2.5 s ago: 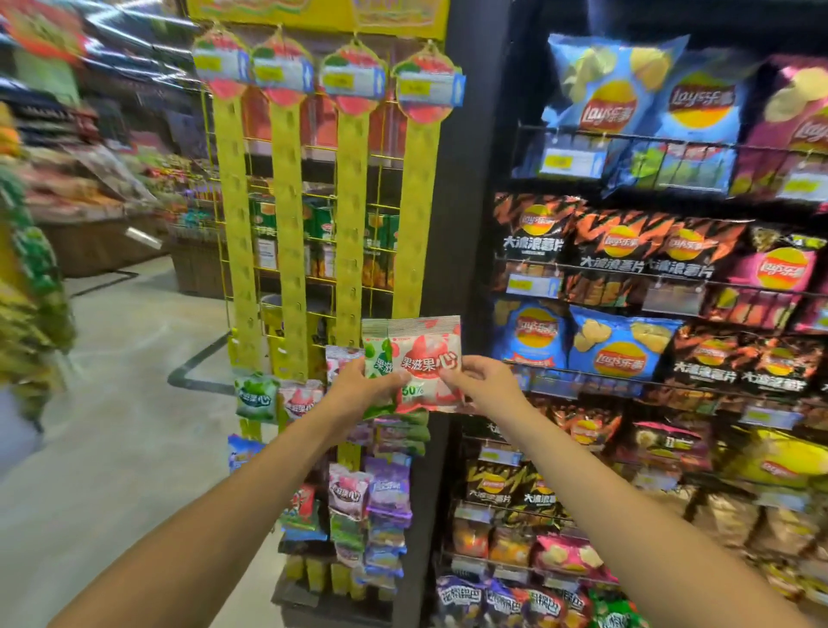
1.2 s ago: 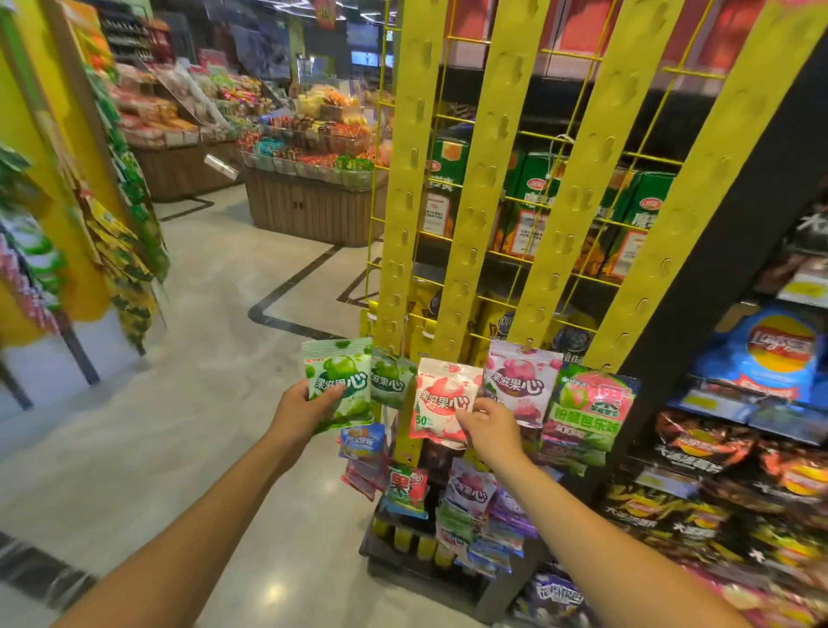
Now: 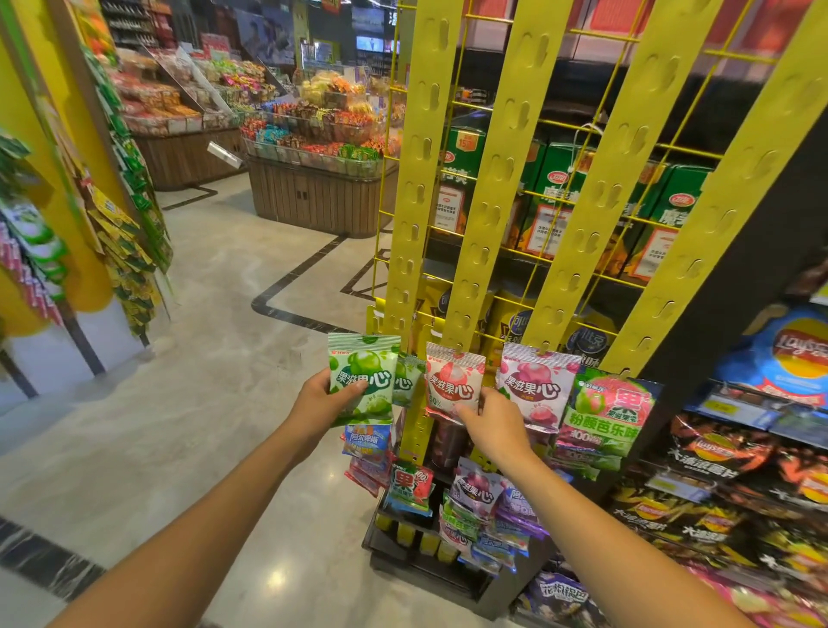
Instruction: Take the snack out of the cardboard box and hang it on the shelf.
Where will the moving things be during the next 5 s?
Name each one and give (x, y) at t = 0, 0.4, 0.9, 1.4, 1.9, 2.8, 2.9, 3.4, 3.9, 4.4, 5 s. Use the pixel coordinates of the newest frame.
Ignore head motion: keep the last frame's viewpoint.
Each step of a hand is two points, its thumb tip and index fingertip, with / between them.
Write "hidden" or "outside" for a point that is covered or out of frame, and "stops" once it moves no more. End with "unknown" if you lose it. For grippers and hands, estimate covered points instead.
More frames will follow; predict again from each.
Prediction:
green grape candy packet: (362, 378) (382, 377) (395, 341) (397, 360) (394, 366) (415, 374) (415, 374) hidden hidden hidden hidden
left hand: (363, 385)/(364, 378) (360, 389)/(367, 380) (372, 347)/(381, 347) (378, 361)/(371, 362) (373, 368)/(364, 360) (549, 459)/(544, 395) (610, 497)/(604, 429) outside outside outside outside
right hand: (457, 403)/(467, 401) (428, 396)/(434, 395) (415, 361)/(421, 354) (411, 382)/(419, 378) (413, 383)/(418, 379) (630, 484)/(631, 444) (707, 530)/(707, 485) outside outside outside outside

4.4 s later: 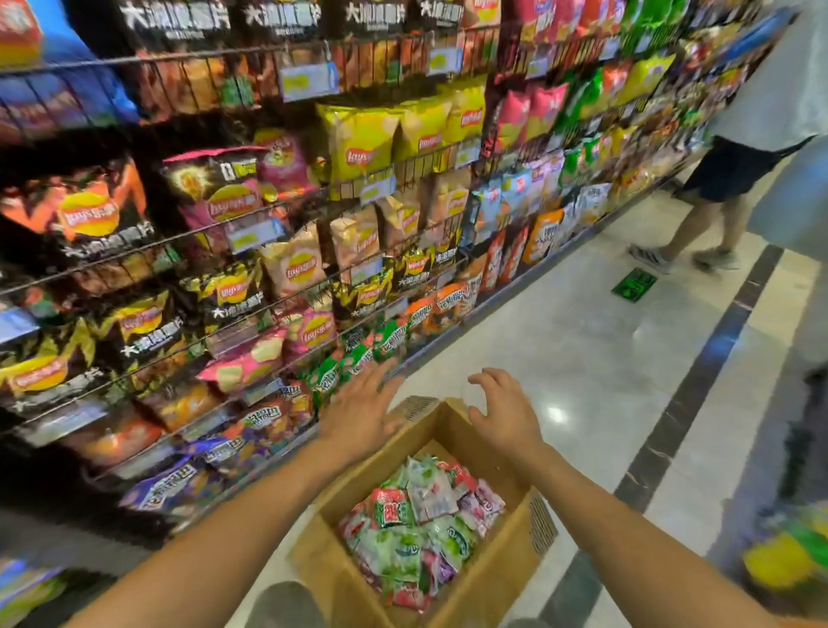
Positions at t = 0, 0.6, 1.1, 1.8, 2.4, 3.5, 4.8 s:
pink and white candy packet: (431, 492) (431, 492) (424, 497) (409, 481) (384, 459) (377, 449) (254, 201)
red and green watermelon candy packet: (391, 508) (391, 508) (391, 508) (391, 508) (391, 508) (394, 503) (418, 225)
left hand: (405, 419)/(400, 374) (401, 501)/(400, 469) (401, 499)/(401, 469) (414, 496)/(413, 470) (381, 457)/(385, 451) (381, 447)/(378, 440) (272, 228)/(251, 227)
right hand: (467, 407)/(467, 383) (442, 513)/(443, 492) (441, 513)/(446, 509) (417, 474)/(414, 476) (436, 501)/(431, 497) (402, 512)/(409, 504) (405, 284)/(413, 256)

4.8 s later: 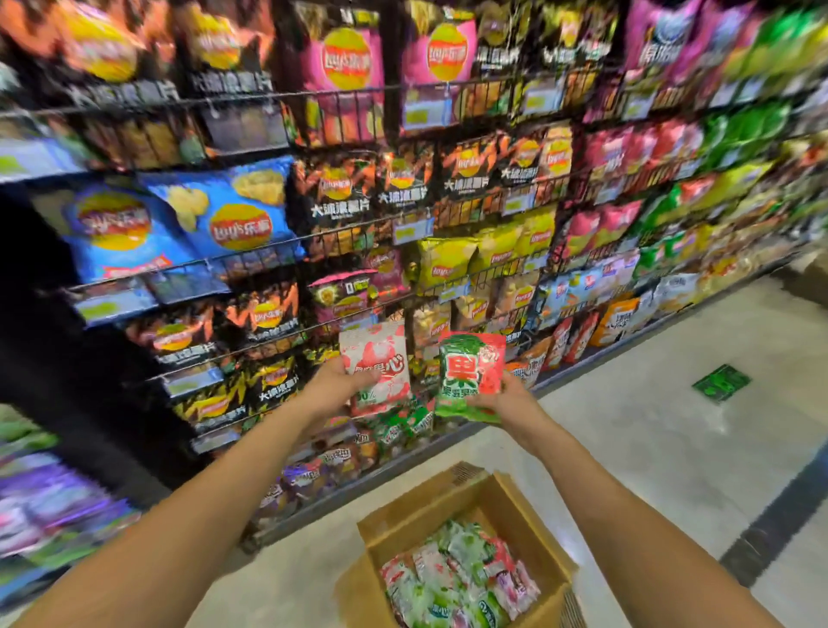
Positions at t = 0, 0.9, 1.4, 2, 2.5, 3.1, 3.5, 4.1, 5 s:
pink and white candy packet: (376, 366) outside outside outside outside outside outside outside outside
red and green watermelon candy packet: (470, 375) (88, 382) outside outside outside outside stops
left hand: (381, 366)/(368, 363) outside outside outside outside outside outside outside outside
right hand: (458, 404)/(468, 381) (123, 397)/(120, 384) outside outside outside outside outside outside outside

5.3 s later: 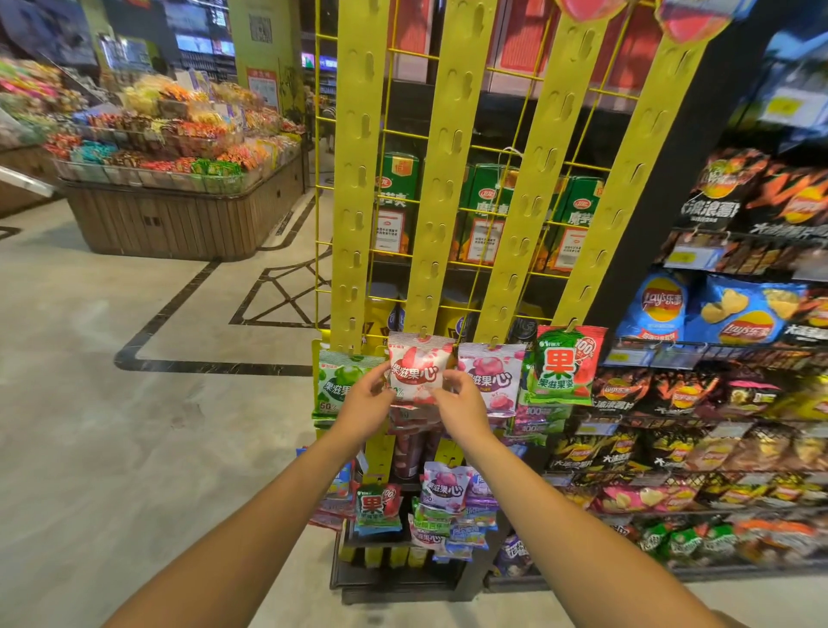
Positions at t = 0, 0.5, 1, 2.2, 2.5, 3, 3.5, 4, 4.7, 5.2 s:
pink and white candy packet: (418, 370) (420, 369) (419, 371) (486, 401) hidden hidden hidden hidden hidden hidden
left hand: (391, 394)/(391, 362) (394, 403)/(391, 358) (395, 404)/(386, 362) (771, 578)/(730, 512) outside outside outside outside outside outside
right hand: (432, 389)/(441, 376) (422, 388)/(435, 373) (434, 383)/(438, 372) outside outside outside outside outside outside outside

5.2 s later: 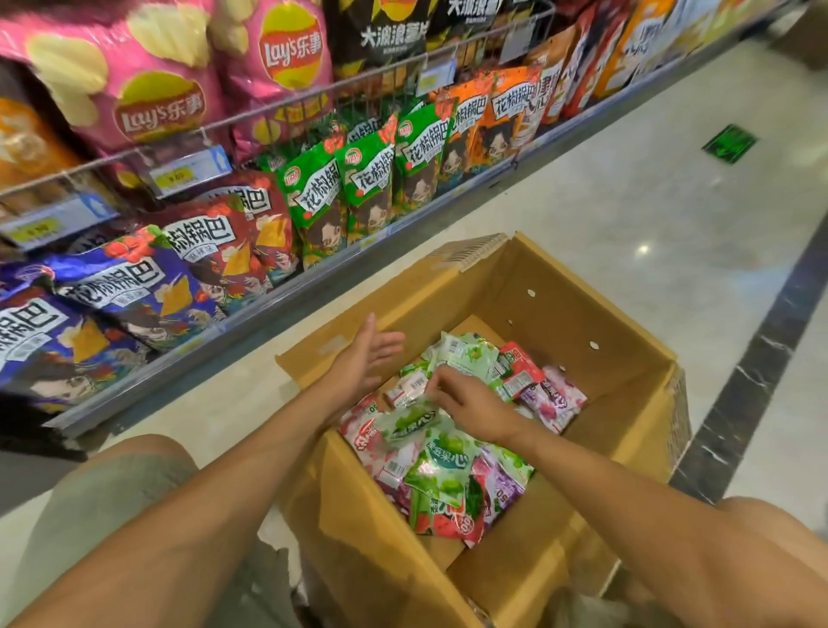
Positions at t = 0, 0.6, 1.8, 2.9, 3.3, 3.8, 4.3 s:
green grape candy packet: (411, 418) (421, 346) (403, 333) outside hidden hidden hidden
green grape candy packet: (442, 464) (442, 464) (431, 450) outside hidden hidden hidden
left hand: (371, 314)/(407, 338) (416, 360)/(419, 353) (401, 344)/(405, 337) outside unknown
right hand: (429, 392)/(432, 397) (480, 337)/(469, 346) (437, 450)/(466, 430) outside unknown

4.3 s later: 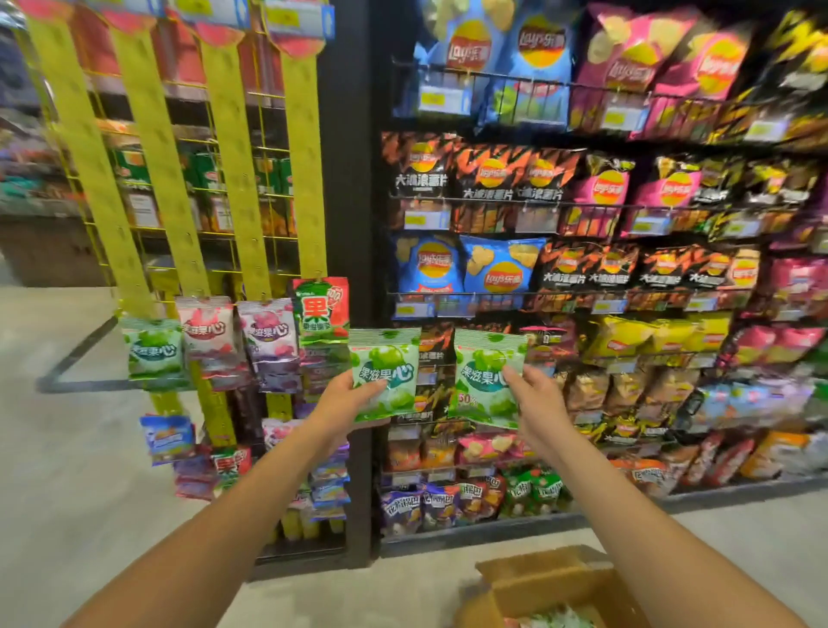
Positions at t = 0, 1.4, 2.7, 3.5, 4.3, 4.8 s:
green grape candy packet: (384, 373) (151, 313) (141, 330) (142, 349) stops
green grape candy packet: (488, 378) (210, 320) (174, 314) (146, 301) stops
left hand: (381, 384)/(383, 374) (129, 310)/(140, 318) (107, 321)/(104, 325) (115, 302)/(120, 303) (107, 318)/(99, 309) (158, 336)/(152, 317)
right hand: (496, 363)/(491, 357) (226, 311)/(234, 308) (187, 307)/(187, 303) (160, 286)/(160, 299) (154, 299)/(165, 299) (201, 324)/(210, 316)

